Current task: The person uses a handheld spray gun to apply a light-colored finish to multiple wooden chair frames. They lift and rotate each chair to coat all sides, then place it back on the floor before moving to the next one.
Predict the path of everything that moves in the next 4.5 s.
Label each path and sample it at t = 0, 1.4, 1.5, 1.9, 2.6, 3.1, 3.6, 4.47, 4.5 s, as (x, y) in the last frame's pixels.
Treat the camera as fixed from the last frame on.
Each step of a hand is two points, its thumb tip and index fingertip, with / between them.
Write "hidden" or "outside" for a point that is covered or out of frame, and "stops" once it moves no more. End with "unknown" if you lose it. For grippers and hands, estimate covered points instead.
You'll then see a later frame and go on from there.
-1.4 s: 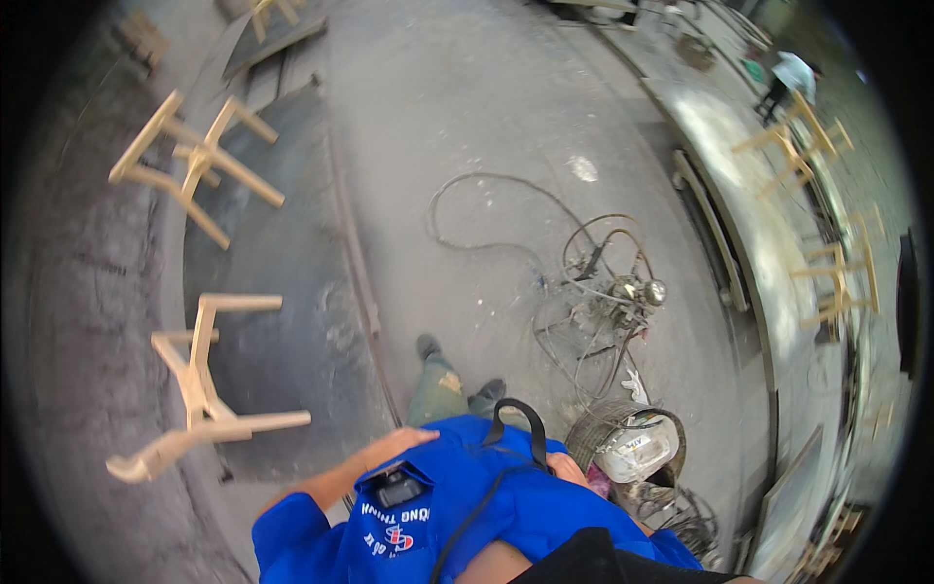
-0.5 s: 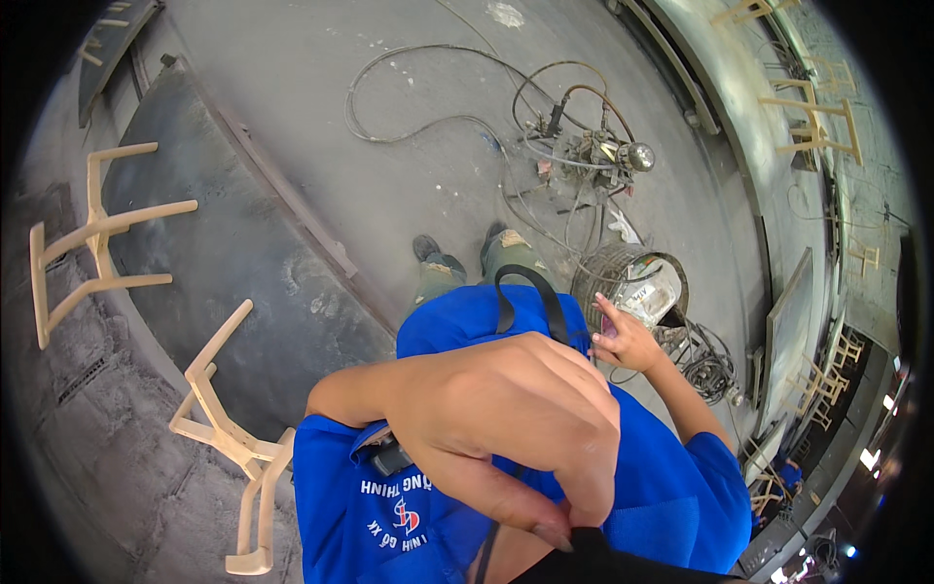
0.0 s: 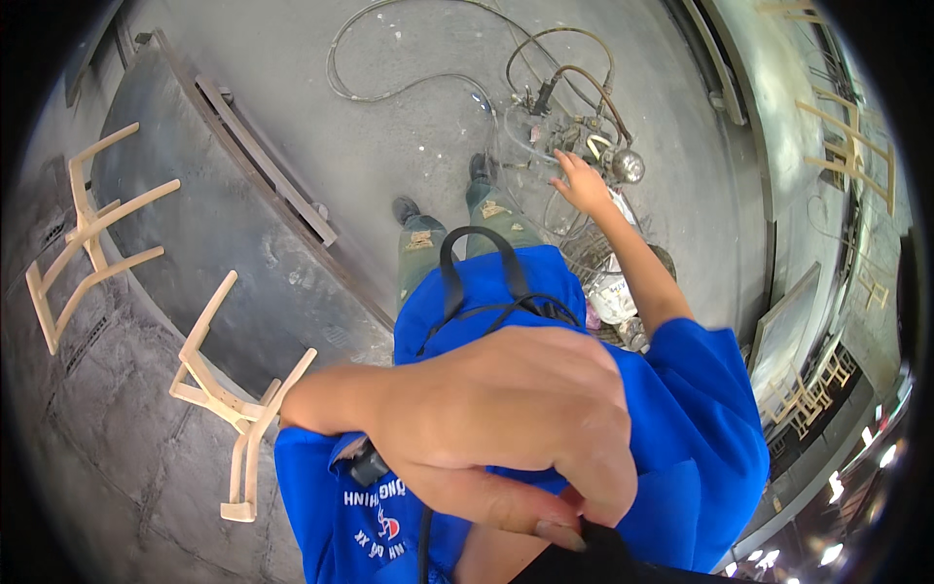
metal spray gun with hoses: (537, 114) (597, 176) (598, 179) (579, 148) (186, 126) (217, 264) (165, 158) (177, 230) (184, 237)
left hand: (539, 556)/(582, 523) (286, 208)/(322, 168) (282, 210)/(319, 173) (335, 195)/(363, 173) (266, 152)/(312, 120) (191, 264)/(186, 264) (142, 149)/(138, 158) (167, 248)/(167, 232) (173, 260)/(173, 242)
right hand: (555, 181)/(559, 150) (575, 214)/(580, 210) (586, 221)/(592, 216) (593, 169)/(599, 159) (160, 283)/(186, 206) outside outside (117, 46)/(144, 40) (116, 59)/(143, 55)

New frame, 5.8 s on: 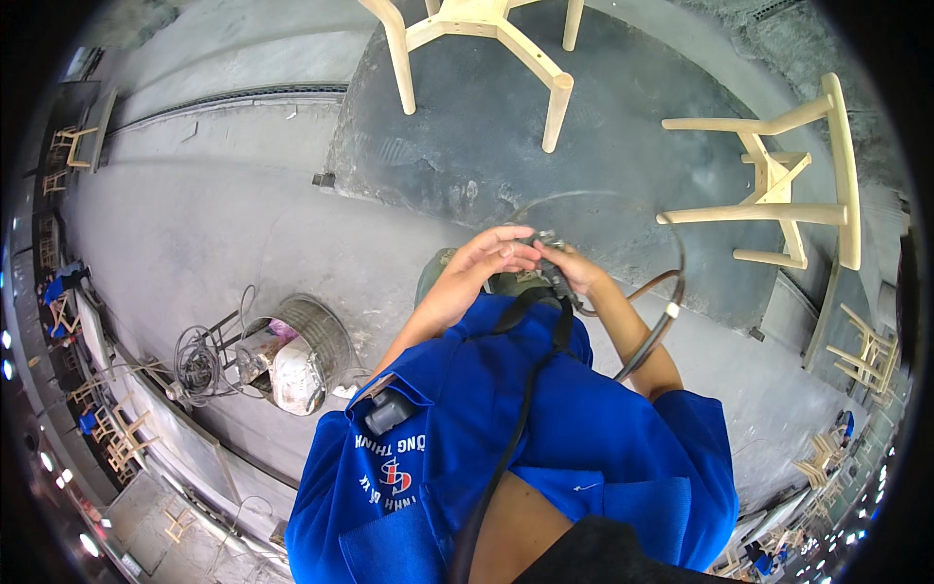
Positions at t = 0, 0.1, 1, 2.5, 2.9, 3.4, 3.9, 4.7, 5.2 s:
metal spray gun with hoses: (546, 260) (541, 227) (547, 171) (710, 218) (649, 199) (666, 285) (569, 354) (491, 269) (460, 259)
light wooden chair frame: (471, 15) (471, 15) (471, 15) (462, 87) (456, 83) (437, 54) (432, 45) (405, 54) (398, 55)
left hand: (511, 247)/(532, 234) (481, 217)/(496, 212) (391, 133)/(403, 151) (173, 138)/(207, 81) (176, 77)/(213, 39) outside outside outside unknown
right hand: (535, 239)/(523, 242) (553, 220)/(534, 228) (554, 176)/(537, 172) (744, 236)/(701, 206) (679, 198)/(641, 194) (693, 299)/(655, 269) (590, 361)/(570, 347) (491, 293)/(504, 266) (467, 271)/(458, 262)

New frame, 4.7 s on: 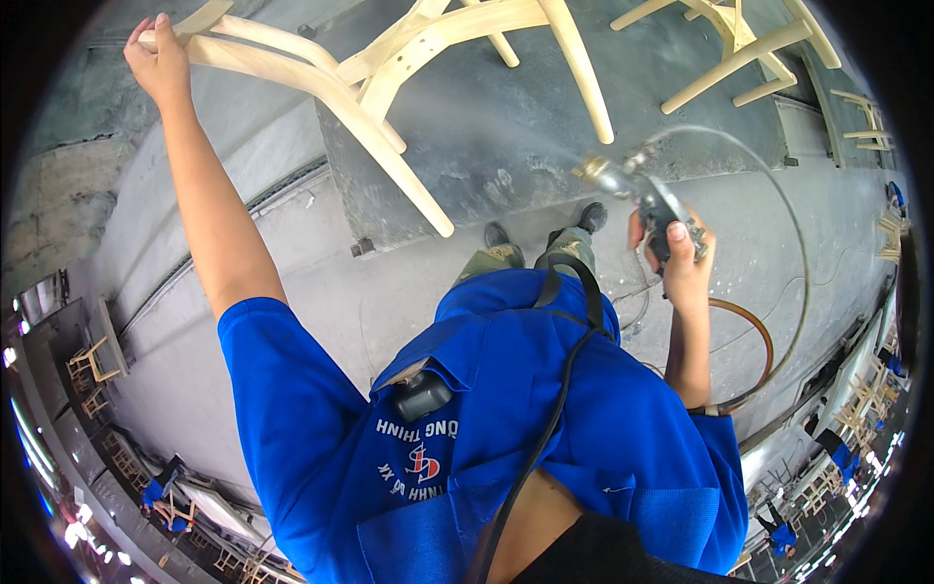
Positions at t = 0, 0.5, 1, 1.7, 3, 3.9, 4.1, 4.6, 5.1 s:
metal spray gun with hoses: (649, 201) (609, 212) (594, 164) (600, 206) (577, 23) (714, 178) (720, 207) (728, 204) (730, 197)
light wooden chair frame: (382, 70) (382, 71) (381, 72) (383, 66) (451, 34) (534, 12) stops
right hand: (676, 219)/(649, 196) (632, 215)/(602, 217) (618, 142)/(577, 171) (609, 173)/(591, 197) (599, 17)/(561, 48) (705, 181)/(703, 192) (710, 204)/(704, 202) (710, 219)/(707, 206) (747, 196)/(718, 200)

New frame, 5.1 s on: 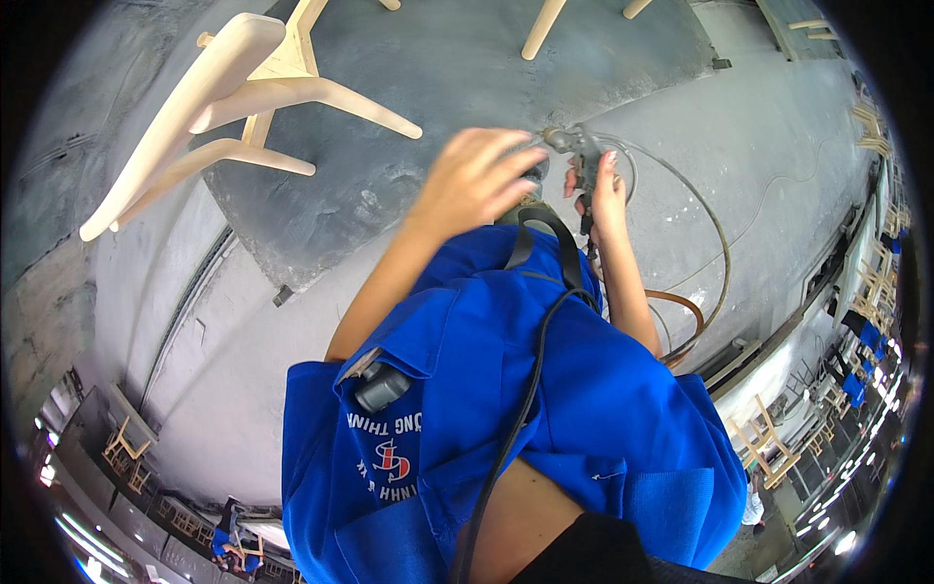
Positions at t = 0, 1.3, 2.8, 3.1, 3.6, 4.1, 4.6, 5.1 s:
metal spray gun with hoses: (584, 158) (569, 159) (633, 190) (593, 188) (518, 204) (478, 214) (447, 230) (455, 298)
left hand: (525, 183)/(532, 152) (121, 309)/(110, 308) (395, 289)/(388, 281) (398, 313)/(395, 311) (404, 337)/(404, 335) (314, 325)/(317, 323) (325, 327)/(324, 322) (338, 291)/(340, 279)
right hand: (605, 152)/(572, 164) (642, 161)/(534, 167) (677, 226)/(608, 189) (602, 200)/(578, 200) (505, 216)/(507, 220) (462, 220)/(462, 222) (436, 217)/(438, 231) (457, 306)/(442, 285)

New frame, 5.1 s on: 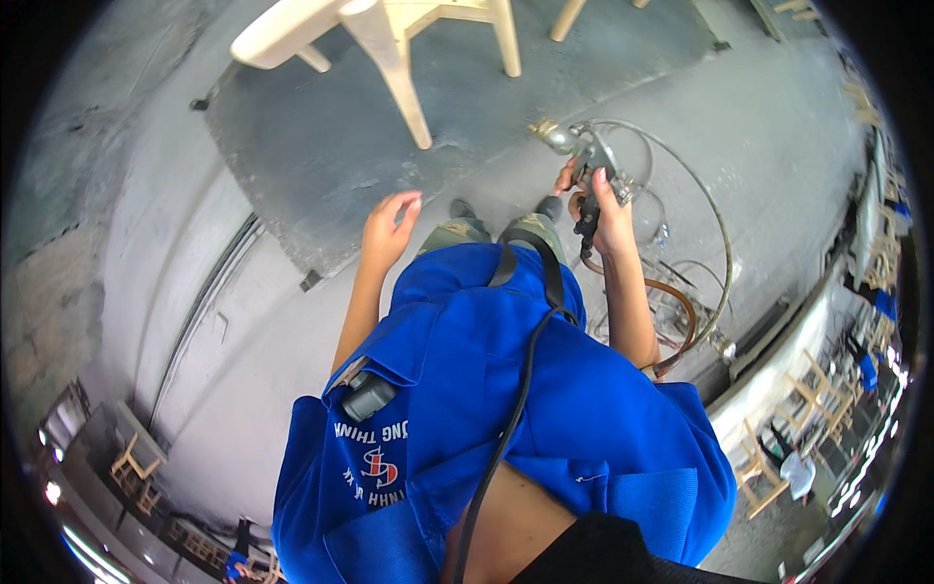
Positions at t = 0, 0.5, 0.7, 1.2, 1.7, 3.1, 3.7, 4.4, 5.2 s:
metal spray gun with hoses: (591, 165) (638, 218) (638, 215) (616, 196) (621, 200) (659, 132) (617, 155) (649, 165) (636, 127)
left hand: (415, 210)/(415, 200) (574, 168)/(596, 187) (569, 177)/(589, 193) (613, 202)/(624, 185) (627, 211)/(638, 197) (436, 244)/(430, 243) (594, 158)/(594, 141) (655, 173)/(662, 163) (639, 156)/(645, 147)
right hand: (602, 165)/(569, 161) (682, 254)/(604, 218) (682, 241)/(600, 212) (590, 195)/(588, 188) (601, 207)/(599, 198) (685, 130)/(639, 133) (613, 155)/(605, 167) (620, 177)/(612, 174) (638, 130)/(627, 145)

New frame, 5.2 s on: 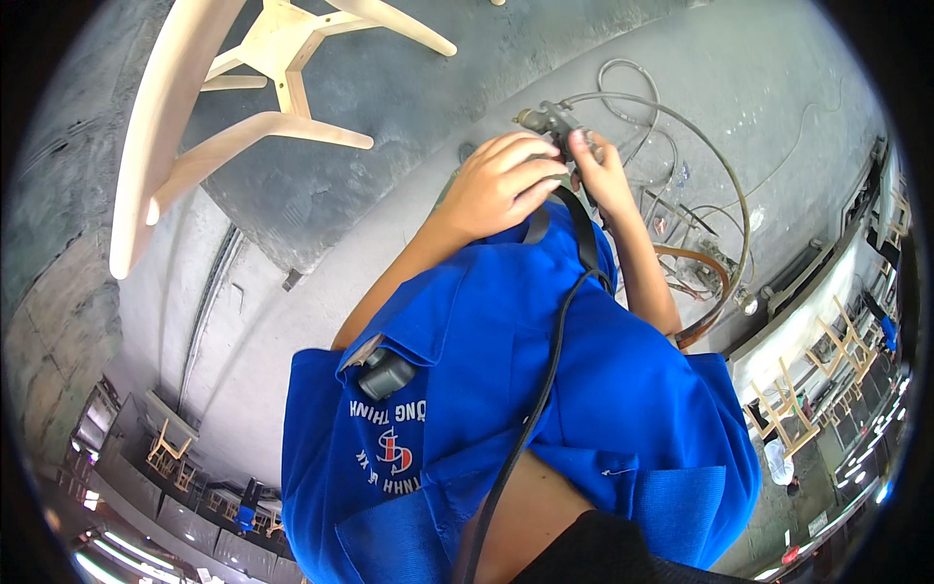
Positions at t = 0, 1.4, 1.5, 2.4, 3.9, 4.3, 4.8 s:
metal spray gun with hoses: (559, 131) (548, 136) (578, 130) (743, 168) (741, 156) stops
left hand: (551, 184)/(559, 171) (506, 86)/(566, 119) (530, 75)/(579, 107) (760, 159)/(746, 168) (756, 146)/(733, 153) (758, 149)/(735, 153) (760, 153)/(736, 155)
right hand: (568, 130)/(559, 146) (554, 160)/(552, 141) (601, 178)/(608, 149) (701, 312)/(695, 306) (726, 263)/(725, 258) stops

